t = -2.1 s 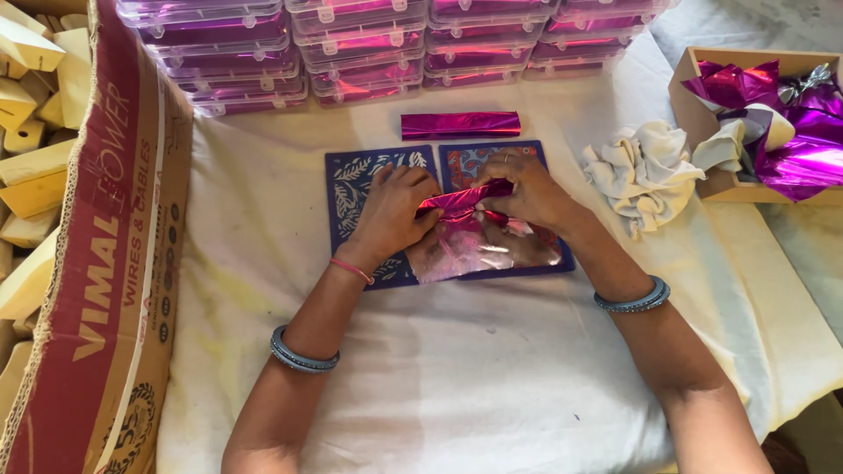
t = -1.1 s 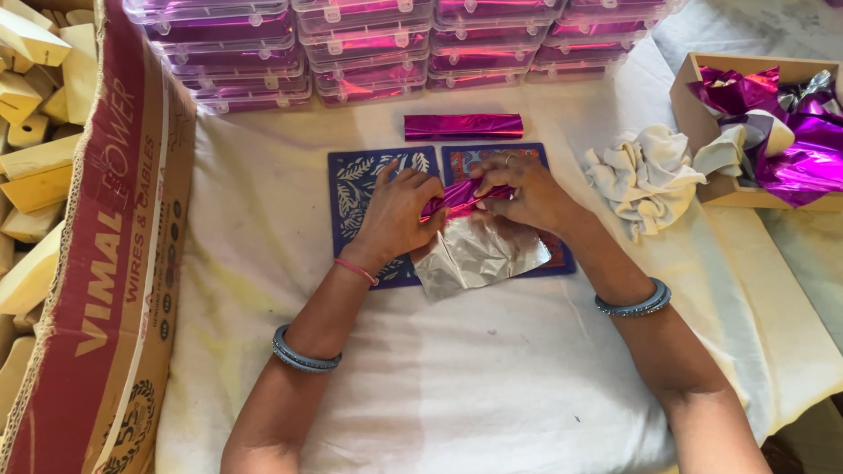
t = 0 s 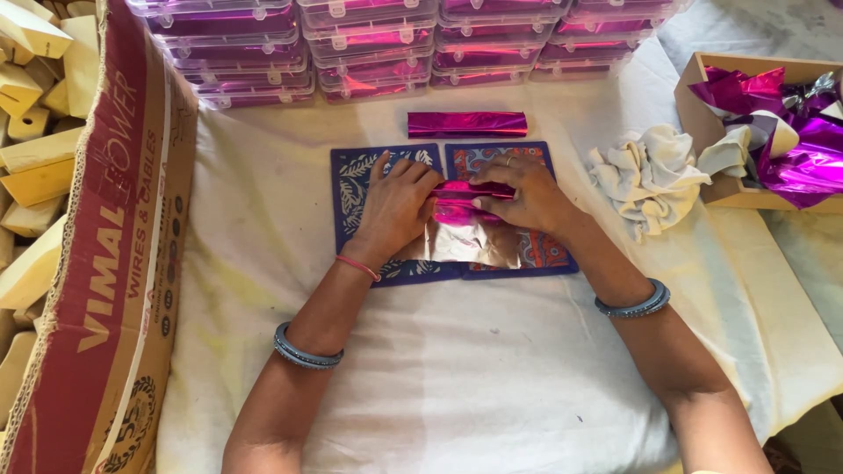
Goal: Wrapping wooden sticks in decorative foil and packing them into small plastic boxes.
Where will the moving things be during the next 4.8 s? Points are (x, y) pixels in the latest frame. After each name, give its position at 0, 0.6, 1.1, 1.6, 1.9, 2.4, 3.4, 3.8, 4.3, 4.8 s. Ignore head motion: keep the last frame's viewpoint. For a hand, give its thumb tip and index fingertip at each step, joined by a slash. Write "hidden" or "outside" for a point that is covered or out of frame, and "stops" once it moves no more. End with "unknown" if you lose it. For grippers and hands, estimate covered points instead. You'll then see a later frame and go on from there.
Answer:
magenta foil wrapper: (464, 221) (465, 223) (459, 223) (447, 213) (445, 215) (447, 204) (446, 204) (448, 208) stops
left hand: (431, 202)/(438, 184) (431, 202)/(440, 185) (431, 221)/(438, 192) (418, 206)/(419, 186) (368, 175)/(374, 169) (422, 200)/(428, 179) (427, 210)/(430, 178) (428, 208)/(431, 193) (428, 210)/(434, 194) (426, 215)/(433, 196)
right hand: (479, 203)/(476, 183) (480, 199)/(470, 183) (473, 216)/(466, 195) (470, 211)/(469, 190) (470, 211)/(469, 189) (472, 206)/(471, 184) (468, 210)/(465, 187) (470, 214)/(466, 189) (466, 215)/(464, 200) (466, 218)/(464, 204)

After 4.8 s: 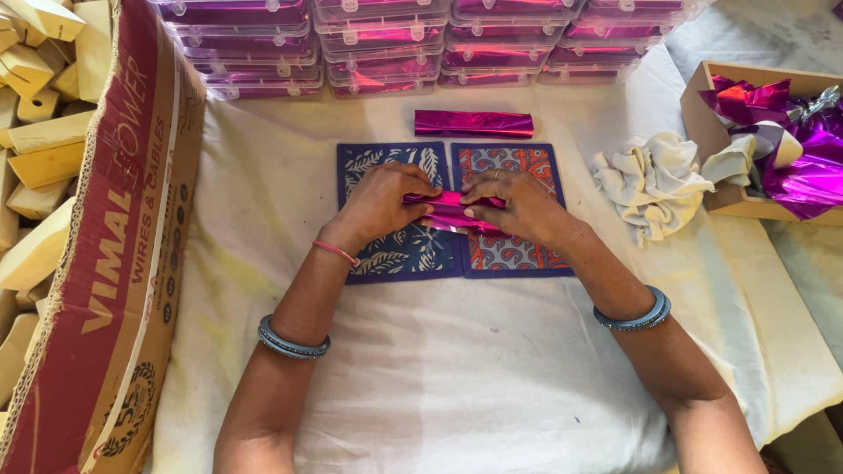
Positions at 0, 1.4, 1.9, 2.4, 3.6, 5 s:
magenta foil wrapper: (449, 211) (449, 210) (447, 211) (444, 205) (439, 202) (453, 169)
left hand: (429, 212)/(436, 193) (432, 220)/(434, 192) (429, 224)/(433, 199) (427, 220)/(428, 196) (426, 220)/(414, 197) (452, 164)/(454, 177)
right hand: (468, 215)/(466, 202) (463, 227)/(460, 197) (460, 232)/(456, 204) (457, 224)/(458, 200) (458, 219)/(459, 194) (478, 194)/(481, 165)

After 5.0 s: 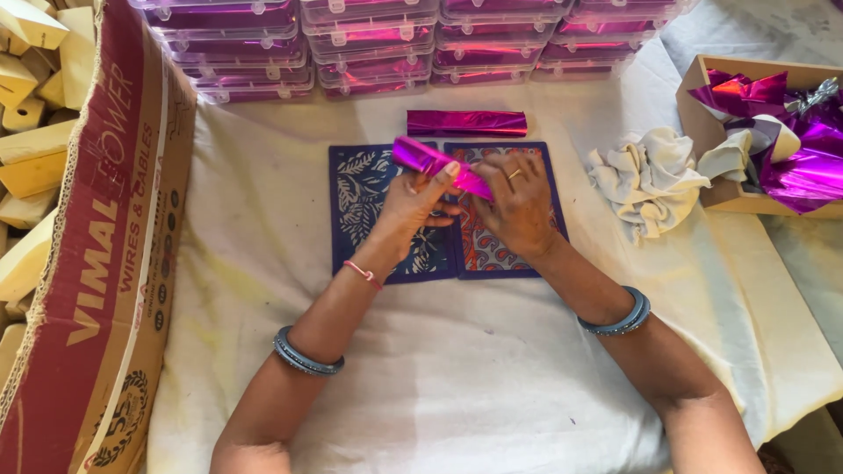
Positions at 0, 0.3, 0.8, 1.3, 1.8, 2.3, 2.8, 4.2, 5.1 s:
magenta foil wrapper: (448, 170) (425, 184) (420, 178) (415, 178) (414, 179) (378, 160) (418, 182) (445, 179) (451, 172)
left hand: (447, 165)/(450, 178) (426, 167)/(428, 176) (412, 163)/(415, 167) (407, 162)/(403, 152) (407, 157)/(415, 166) (360, 137)/(366, 149) (416, 159)/(416, 176) (421, 191)/(429, 160) (423, 195)/(423, 149)
right hand: (473, 195)/(476, 166) (453, 213)/(451, 184) (441, 213)/(448, 172) (439, 214)/(446, 177) (438, 215)/(446, 181) (458, 190)/(468, 182) (440, 216)/(447, 181) (456, 201)/(465, 174) (472, 189)/(486, 160)

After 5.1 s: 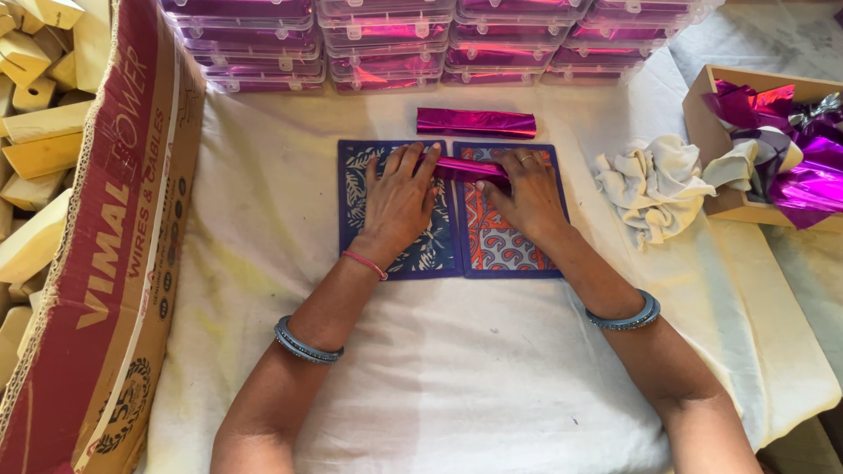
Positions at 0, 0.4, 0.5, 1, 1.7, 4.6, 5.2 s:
left hand: (432, 191)/(435, 145) (432, 191)/(433, 144) (432, 191)/(433, 145) (432, 190)/(431, 143) (418, 172)/(420, 132) outside outside
right hand: (481, 186)/(496, 158) (483, 184)/(497, 152) (482, 186)/(498, 148) (476, 189)/(496, 144) (473, 189)/(491, 144) (453, 199)/(457, 171) (450, 202)/(453, 173)

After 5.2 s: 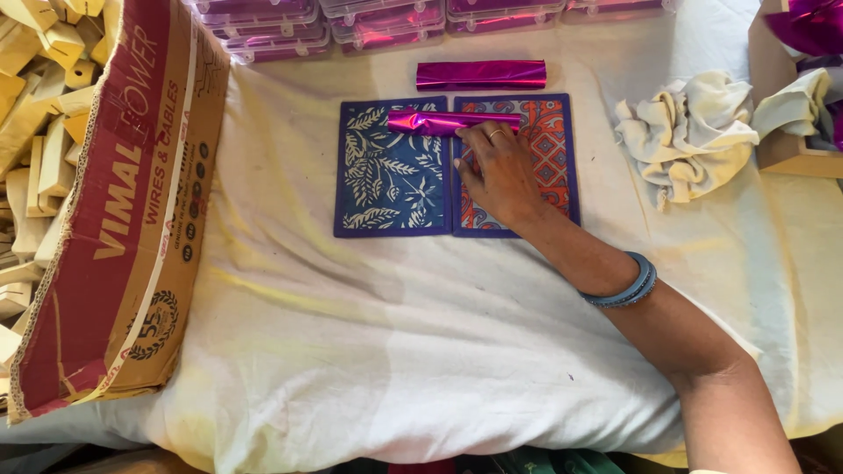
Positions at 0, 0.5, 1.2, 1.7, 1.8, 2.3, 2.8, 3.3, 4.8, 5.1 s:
clear hinged plastic box: hidden hidden (293, 307) (479, 181) (481, 183) (483, 183) (479, 186) (471, 184) (485, 173) (464, 170)
crumpled white cloth: (684, 136) (684, 136) (684, 136) (688, 126) (689, 130) (501, 161) (403, 174) (499, 159) (552, 214) (526, 238)
left hand: outside outside (199, 289)/(206, 252) (423, 151)/(418, 148) (427, 149)/(415, 134) (459, 243)/(430, 127) (450, 238)/(415, 123) (451, 237)/(407, 122) (448, 232)/(418, 126) (421, 195)/(417, 136)
right hand: (458, 165)/(460, 134) (458, 164)/(460, 133) (503, 124)/(506, 89) (672, 142)/(682, 117) (678, 134)/(691, 111) (522, 171)/(512, 146) (425, 187)/(419, 158) (514, 169)/(507, 145) (575, 170)/(550, 150) (516, 238)/(524, 182)

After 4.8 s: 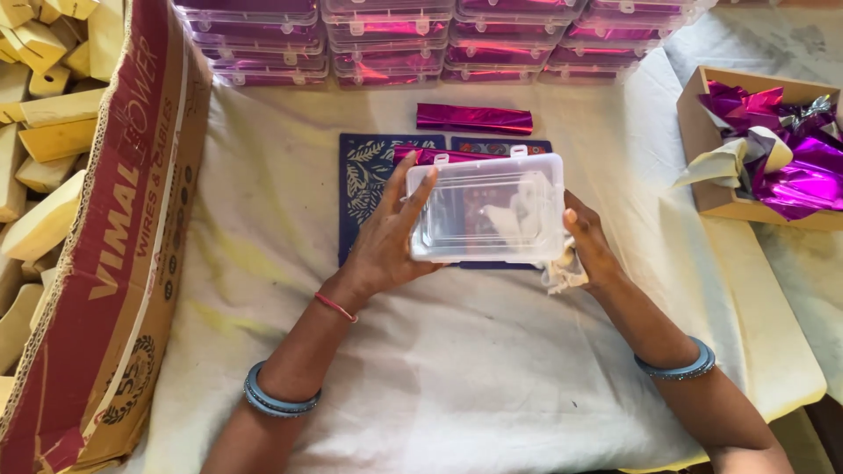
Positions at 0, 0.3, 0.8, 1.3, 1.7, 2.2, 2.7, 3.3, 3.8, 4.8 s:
clear hinged plastic box: (485, 209) (466, 206) (445, 229) (450, 221) (439, 228) (442, 226) (451, 223) (490, 222) (495, 230) (468, 177)
crumpled white cloth: (553, 250) (530, 273) (534, 242) (531, 260) (523, 275) (534, 245) (549, 234) (468, 179) (516, 165) (432, 233)
left hand: (447, 266)/(433, 164) (422, 229)/(434, 173) (391, 201)/(401, 169) (504, 297)/(488, 230) (483, 284)/(479, 236) (480, 272)/(483, 257) (422, 162)/(416, 152) (414, 149)/(442, 130) (429, 155)/(462, 141) (399, 142)/(420, 120)
right hand: (567, 211)/(534, 191) (511, 271)/(514, 219) (530, 242)/(527, 215) (510, 250)/(504, 226) (504, 268)/(502, 244) (517, 236)/(520, 210) (532, 227)/(540, 199) (452, 194)/(471, 150) (517, 161)/(519, 138) (435, 245)/(423, 220)

